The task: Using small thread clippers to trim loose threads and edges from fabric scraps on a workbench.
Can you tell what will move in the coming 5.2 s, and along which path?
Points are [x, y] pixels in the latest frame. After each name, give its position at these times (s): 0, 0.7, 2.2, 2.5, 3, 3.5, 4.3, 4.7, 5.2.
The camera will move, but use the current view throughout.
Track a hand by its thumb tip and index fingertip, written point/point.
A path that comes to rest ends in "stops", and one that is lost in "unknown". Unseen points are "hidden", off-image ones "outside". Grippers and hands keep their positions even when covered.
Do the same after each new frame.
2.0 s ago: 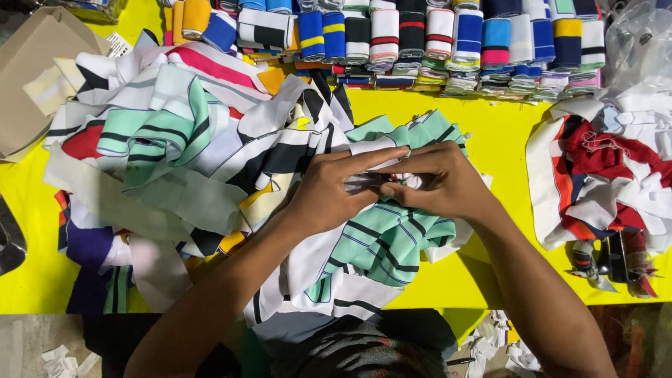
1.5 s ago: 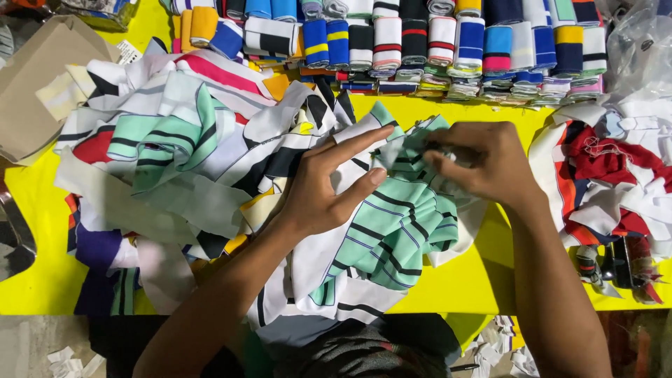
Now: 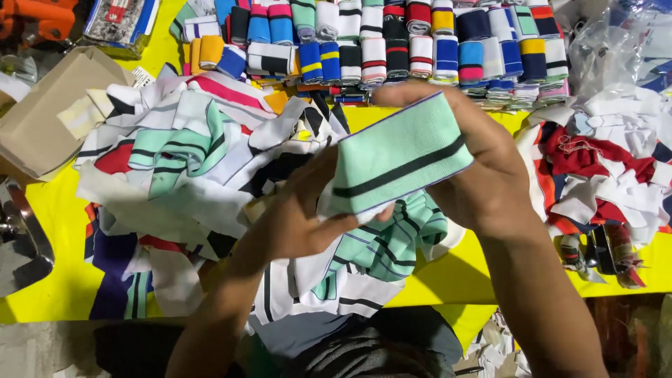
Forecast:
thread clippers with white wrapped handle: [426, 160] [426, 160] [426, 160] [431, 146] [471, 152] [471, 127] stops
mint strip with black stripe and white end: [401, 155] [218, 91] [203, 182] stops
bunch of mint striped fabric with white ends: [383, 244] [383, 244] [383, 244] [403, 232] [389, 222] [341, 196] [368, 193] [365, 176] [353, 183]
left hand: [369, 216]/[364, 162] [178, 97]/[120, 35] [309, 188]/[314, 182] [404, 217]/[408, 182] [377, 186]/[366, 179] [315, 125]/[313, 120] [383, 167]/[377, 166] [339, 146]/[330, 155] [339, 155]/[332, 168]
right hand: [433, 143]/[392, 97] [312, 169]/[282, 137] [410, 160]/[390, 142] [446, 168]/[432, 149] [467, 174]/[477, 140] [393, 215]/[386, 203] [407, 183]/[399, 182] [437, 167]/[431, 165] [422, 180]/[410, 171]

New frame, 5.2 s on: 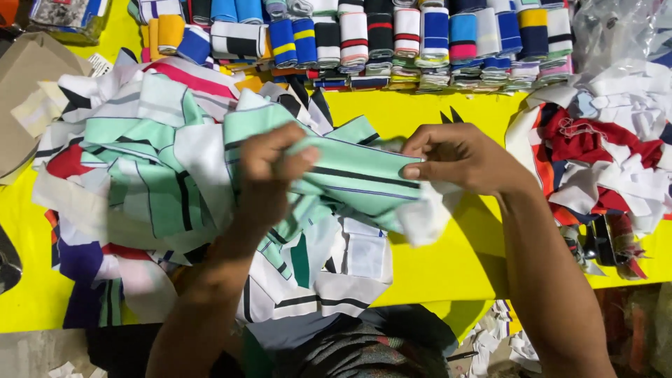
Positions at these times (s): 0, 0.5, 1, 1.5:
bunch of mint striped fabric with white ends: [336, 178] [336, 174] [308, 166] [287, 161]
left hand: [317, 149]/[311, 163] [322, 152]/[314, 165] [384, 188]/[374, 170] [376, 162]/[375, 136]
right hand: [411, 173]/[398, 163] [421, 149]/[409, 146] [412, 169]/[397, 165] [383, 154]/[376, 150]

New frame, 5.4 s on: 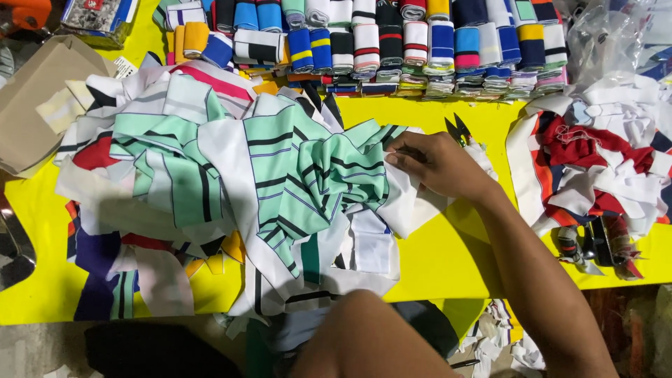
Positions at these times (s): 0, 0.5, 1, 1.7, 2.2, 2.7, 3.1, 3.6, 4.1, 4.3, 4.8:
thread clippers with white wrapped handle: [470, 147] [470, 147] [470, 147] [470, 147] [470, 147] [465, 117] [470, 129] [432, 124] [437, 128] [437, 128] [432, 147]
bunch of mint striped fabric with white ends: [315, 178] [319, 177] [321, 175] [320, 178] [312, 173] [313, 168] [316, 171] [313, 173] [317, 170] [313, 169] [300, 171]
right hand: [395, 157]/[386, 154] [396, 152]/[387, 149] [402, 148]/[391, 150] [406, 161]/[395, 149] [405, 160]/[396, 152] [451, 153]/[444, 129] [475, 151]/[470, 125] [423, 149]/[412, 128] [396, 165]/[395, 150] [396, 156]/[398, 147] [401, 181]/[408, 179]

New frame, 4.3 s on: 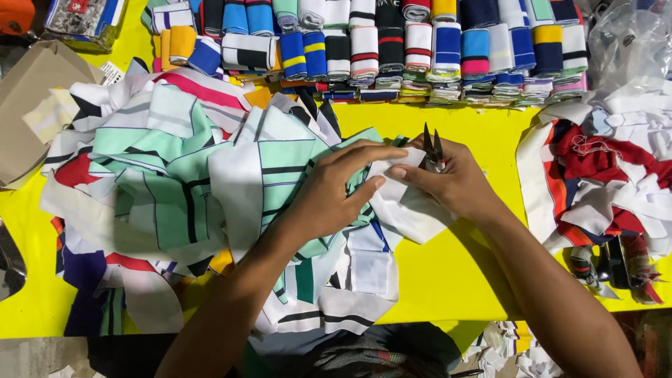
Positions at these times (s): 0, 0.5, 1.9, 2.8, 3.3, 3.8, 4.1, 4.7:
thread clippers with white wrapped handle: [435, 156] [430, 179] [448, 159] [432, 162] [433, 173] [443, 176] stops
bunch of mint striped fabric with white ends: [307, 187] [292, 188] [306, 185] [304, 185] [309, 184] stops
left hand: [378, 177]/[400, 148] [384, 183]/[392, 139] [397, 193]/[397, 165] [393, 184]/[393, 172] [395, 185]/[399, 158] [397, 190]/[405, 162] [395, 190]/[405, 163] [398, 192]/[409, 168]
right hand: [395, 172]/[398, 163] [399, 200]/[408, 197] [416, 171]/[426, 183] [424, 169]/[415, 169] [429, 178]/[411, 184] [424, 184]/[404, 186] [425, 182]/[404, 183] [420, 190]/[400, 189]

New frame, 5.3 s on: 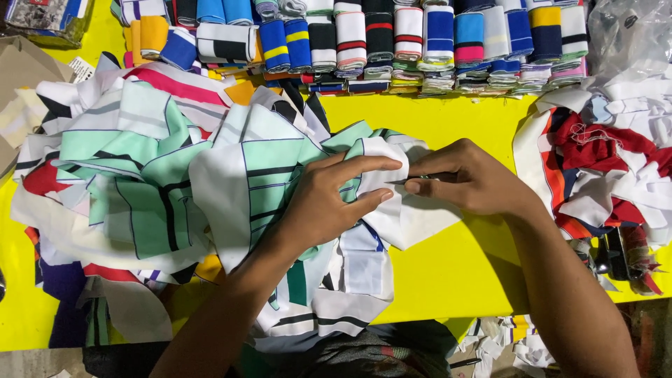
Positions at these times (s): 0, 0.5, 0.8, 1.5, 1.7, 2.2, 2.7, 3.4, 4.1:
right hand: [409, 184]/[385, 180] [413, 181]/[394, 182] [412, 186]/[395, 187] [408, 186]/[386, 180] [409, 188]/[388, 183] [408, 187]/[385, 179] [407, 187]/[386, 178] [401, 189]/[404, 199] [399, 194]/[434, 205]

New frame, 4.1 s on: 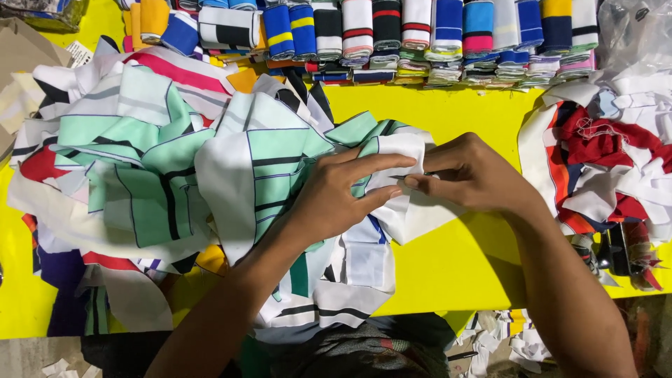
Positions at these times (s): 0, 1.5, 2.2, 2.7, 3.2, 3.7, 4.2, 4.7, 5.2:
left hand: [396, 190]/[411, 160] [388, 186]/[397, 169] [389, 183]/[397, 168] [382, 170]/[394, 166] [389, 171]/[393, 156] [391, 178]/[397, 159] [391, 179]/[400, 159] [391, 177]/[399, 158] [379, 164]/[388, 161]
right hand: [404, 186]/[439, 197] [416, 181]/[395, 176] [421, 182]/[403, 180] [427, 177]/[416, 175] stops

